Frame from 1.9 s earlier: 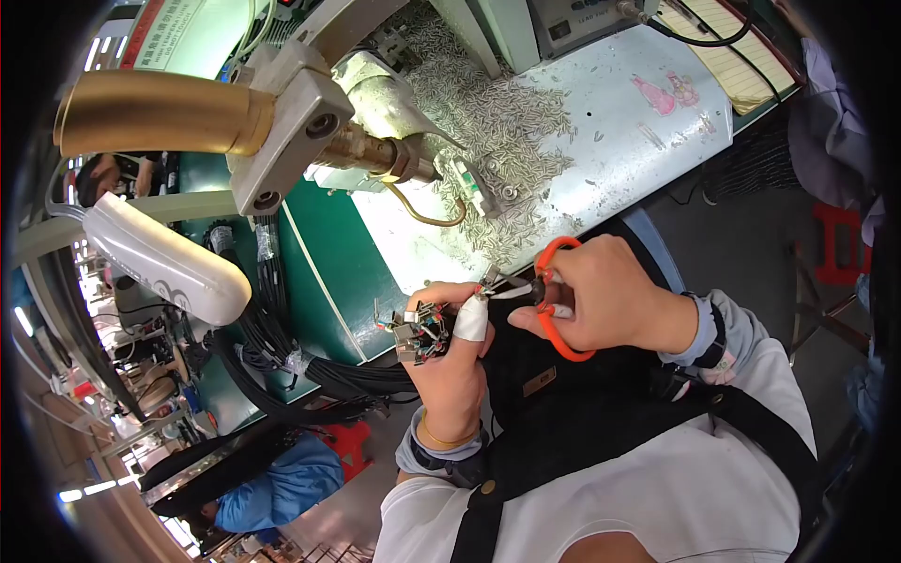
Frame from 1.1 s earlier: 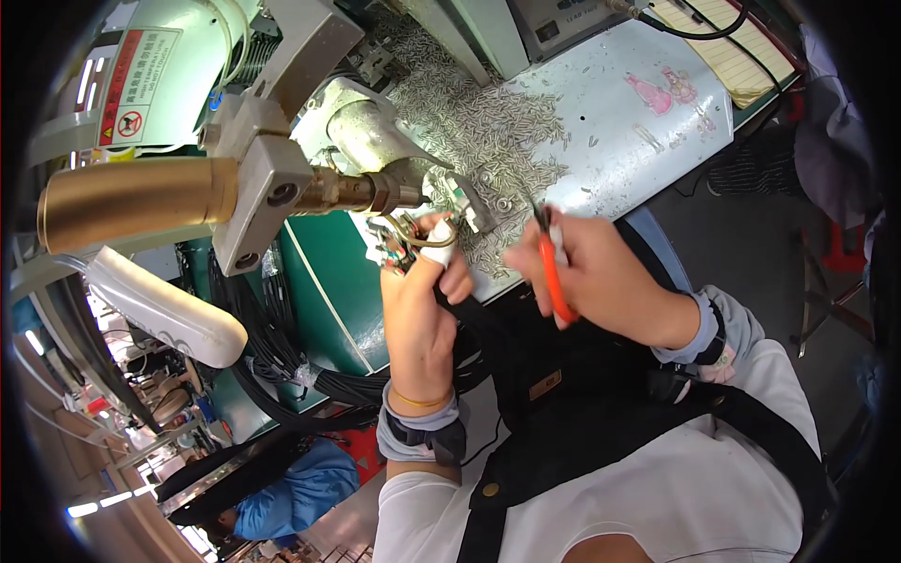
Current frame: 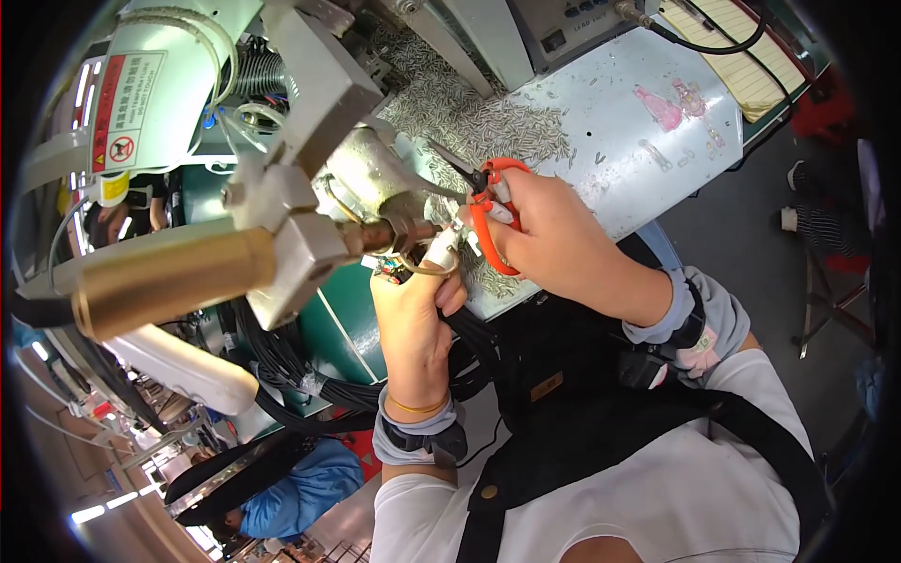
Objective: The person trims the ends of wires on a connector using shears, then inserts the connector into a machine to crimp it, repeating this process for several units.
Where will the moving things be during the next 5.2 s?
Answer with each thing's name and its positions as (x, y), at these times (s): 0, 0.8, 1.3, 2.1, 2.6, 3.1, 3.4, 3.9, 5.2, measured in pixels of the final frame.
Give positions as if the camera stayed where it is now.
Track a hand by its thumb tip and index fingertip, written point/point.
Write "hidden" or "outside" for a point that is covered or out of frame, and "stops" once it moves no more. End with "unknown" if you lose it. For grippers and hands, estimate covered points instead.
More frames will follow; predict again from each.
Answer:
orange-handled shears: (486, 196) (546, 302) (549, 372) (557, 307) (531, 330) (546, 288) (484, 189) stops
bundle of black cables with metal connectors: (405, 265) (449, 356) (435, 351) (450, 360) (431, 369) (408, 275) (406, 260) stops
left hand: (440, 245)/(440, 232) (500, 349)/(493, 321) (470, 353)/(477, 317) (496, 332)/(479, 322) (471, 340)/(461, 334) (450, 265)/(450, 258) (439, 239)/(441, 226) stops
right hand: (479, 216)/(502, 217) (498, 334)/(498, 319) (515, 327)/(487, 337) (510, 318)/(518, 309) (513, 356)/(546, 326) (513, 307)/(538, 313) (488, 215)/(497, 221) (491, 217)/(505, 216) (490, 206)/(502, 210)

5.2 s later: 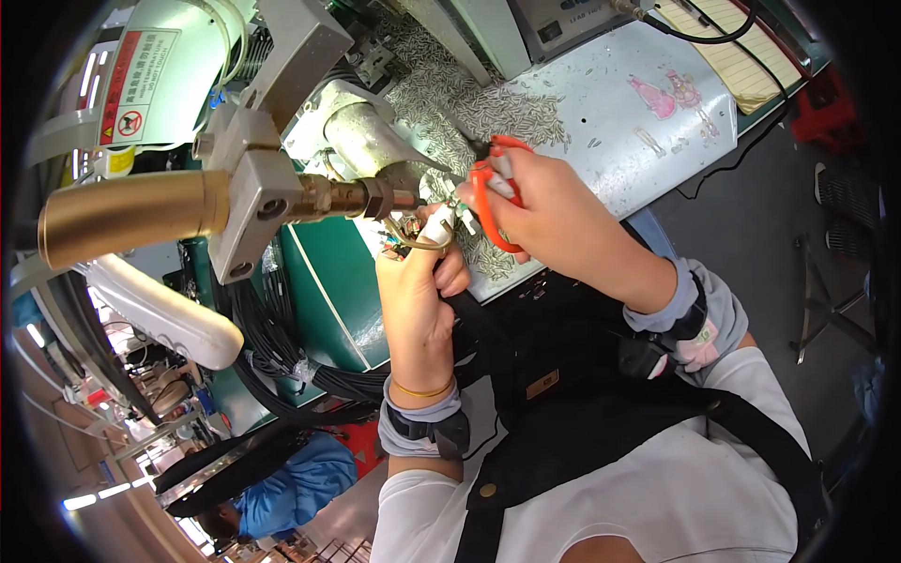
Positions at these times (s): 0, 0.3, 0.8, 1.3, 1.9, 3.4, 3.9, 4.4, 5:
orange-handled shears: (486, 172) (474, 174) (475, 177) (519, 202) (535, 257) (552, 322) (541, 309) (546, 297) (533, 304)
bundle of black cables with metal connectors: (403, 242) (399, 245) (398, 249) (398, 293) (450, 332) (421, 341) (442, 364) (421, 354) (406, 311)
left hand: (438, 223)/(437, 211) (429, 222)/(434, 216) (434, 223)/(434, 222) (448, 277)/(446, 256) (501, 323)/(505, 294) (475, 320)/(458, 311) (487, 326)/(464, 316) (477, 331)/(459, 317) (449, 298)/(445, 288)
right hand: (485, 188)/(498, 192) (474, 194)/(490, 196) (475, 196)/(495, 194) (489, 224)/(503, 232) (497, 295)/(509, 281) (506, 298)/(505, 277) (507, 304)/(506, 299) (510, 325)/(523, 301) (508, 327)/(539, 322)

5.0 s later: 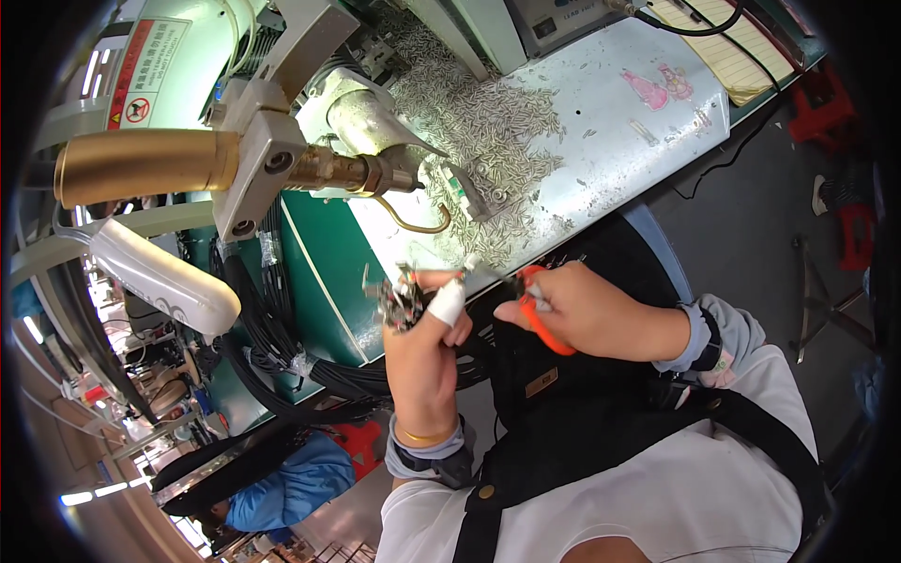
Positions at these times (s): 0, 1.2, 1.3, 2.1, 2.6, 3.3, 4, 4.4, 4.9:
orange-handled shears: (529, 294) (477, 172) (483, 179) (548, 299) (543, 312) (541, 280) (526, 289) (472, 164) (472, 169)
bundle of black cables with metal connectors: (404, 301) (391, 233) (392, 235) (424, 320) (428, 328) (430, 348) (406, 298) (399, 232) (408, 239)
left hand: (447, 287)/(442, 278) (429, 224)/(433, 211) (430, 228)/(435, 215) (473, 312)/(470, 277) (478, 310)/(467, 288) (476, 313)/(453, 304) (456, 281)/(444, 271) (431, 216)/(429, 204) (432, 224)/(435, 210)
right hand: (505, 316)/(536, 312) (473, 191)/(487, 193) (476, 195)/(489, 196) (497, 277)/(478, 255) (501, 290)/(496, 279) (493, 290)/(500, 281) (505, 309)/(529, 304) (475, 185)/(486, 192) (472, 185)/(485, 188)

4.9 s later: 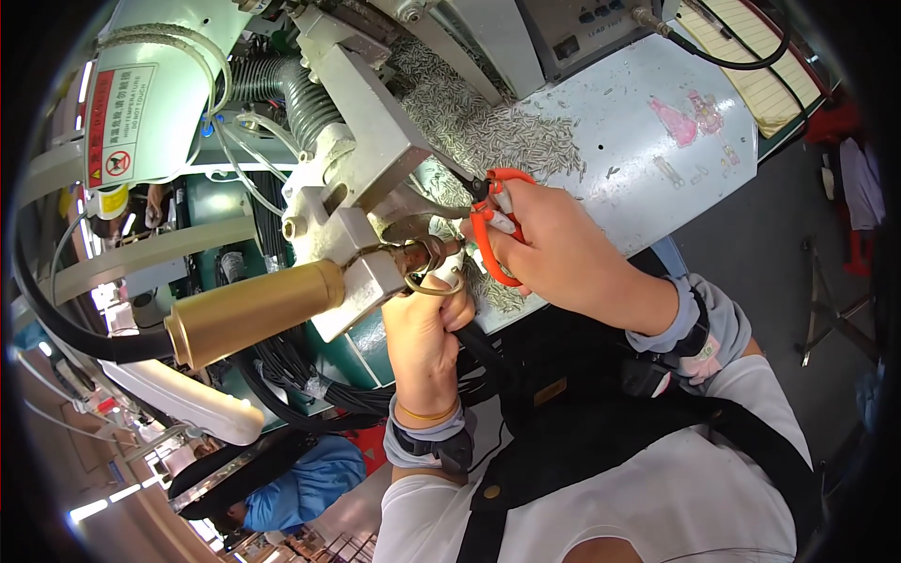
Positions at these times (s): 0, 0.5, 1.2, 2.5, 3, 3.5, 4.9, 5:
orange-handled shears: (487, 205) (523, 229) (569, 347) (534, 342) (553, 310) (485, 206) (527, 330) (545, 307)
bundle of black cables with metal connectors: (420, 279) (397, 320) (432, 363) (428, 386) (410, 307) (409, 274) (469, 355) (475, 357)
left hand: (445, 265)/(447, 245) (450, 299)/(446, 276) (479, 367)/(480, 331) (473, 355)/(462, 346) (462, 299)/(459, 289) (440, 256)/(444, 241) (515, 352)/(501, 322) (519, 352)/(509, 327)
right hand: (487, 225)/(501, 225) (501, 255)/(512, 250) (516, 322)/(506, 301) (517, 367)/(556, 341) (521, 334)/(553, 329) (480, 228)/(507, 230) (512, 340)/(501, 310) (511, 337)/(502, 304)

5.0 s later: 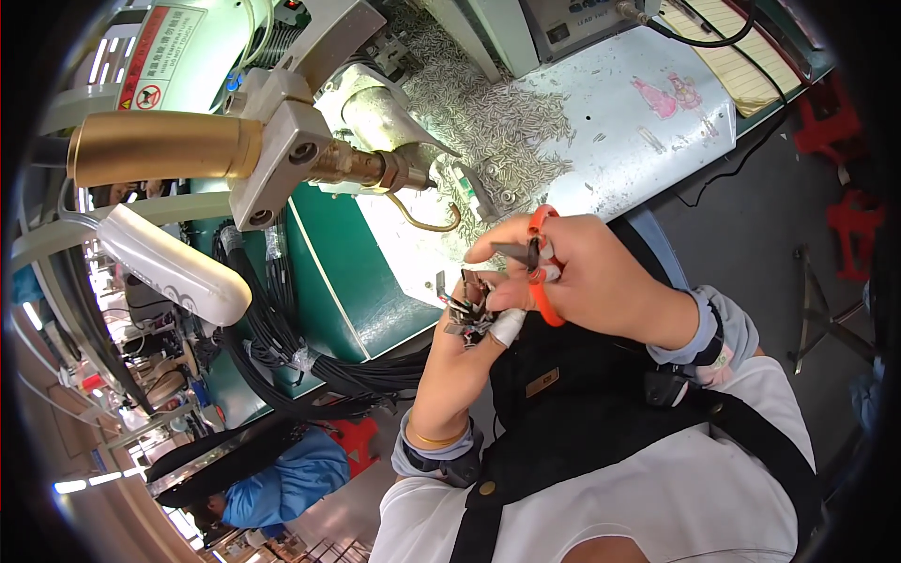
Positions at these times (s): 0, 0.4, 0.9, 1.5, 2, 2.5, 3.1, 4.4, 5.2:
orange-handled shears: (538, 260) (539, 245) (549, 307) (554, 309) (552, 294) (549, 276) (522, 301) (483, 169) (537, 260)
bundle of black cables with metal connectors: (469, 312) (466, 319) (431, 320) (443, 311) (441, 312) (439, 327) (426, 330) (406, 236) (455, 313)
left hand: (513, 310)/(503, 284) (516, 309)/(511, 290) (483, 301)/(481, 293) (486, 312)/(480, 288) (492, 298)/(484, 283) (493, 297)/(475, 287) (474, 298)/(459, 288) (438, 217)/(443, 205) (498, 296)/(494, 272)
right hand: (505, 290)/(496, 258) (497, 258)/(513, 259) (505, 279)/(509, 261) (519, 289)/(518, 276) (527, 287)/(526, 275) (518, 283)/(521, 278) (509, 325)/(552, 305) (486, 191)/(499, 194) (529, 271)/(516, 254)

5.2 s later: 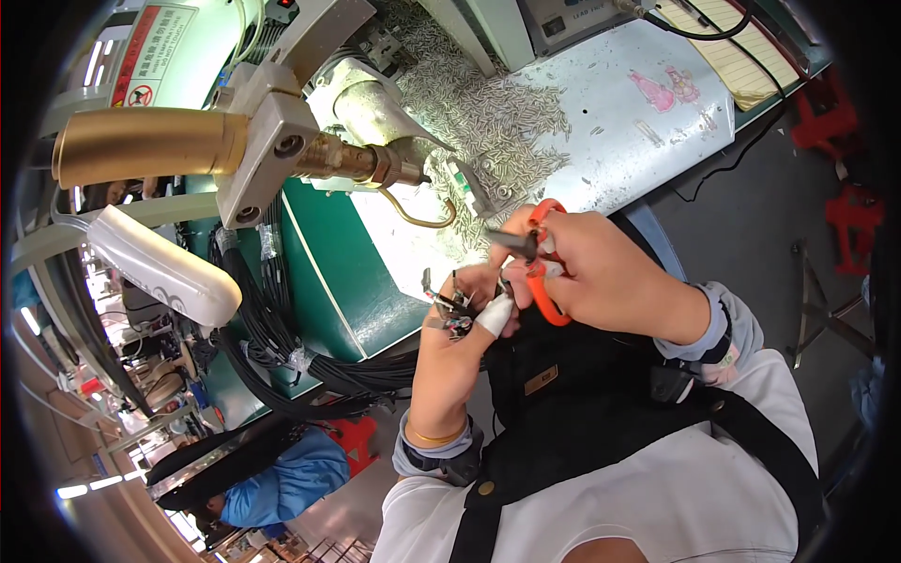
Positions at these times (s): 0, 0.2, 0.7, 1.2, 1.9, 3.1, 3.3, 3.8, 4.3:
orange-handled shears: (536, 255) (555, 296) (546, 296) (547, 269) (535, 285) (486, 169) (538, 199) (548, 257) (558, 277)
bundle of black cables with metal connectors: (453, 310) (429, 319) (442, 341) (428, 319) (416, 286) (394, 226) (409, 271) (428, 326) (427, 341)
left hand: (498, 291)/(493, 267) (481, 306)/(474, 291) (489, 299)/(475, 286) (481, 299)/(472, 284) (466, 271)/(453, 260) (431, 218)/(436, 204) (460, 264)/(465, 240) (489, 313)/(487, 294) (481, 307)/(463, 300)
right hand: (529, 266)/(515, 248) (517, 275)/(514, 259) (507, 290)/(508, 271) (508, 278)/(510, 276) (520, 303)/(546, 293) (480, 189)/(496, 187) (513, 221)/(512, 217) (519, 289)/(517, 268) (509, 301)/(505, 281)

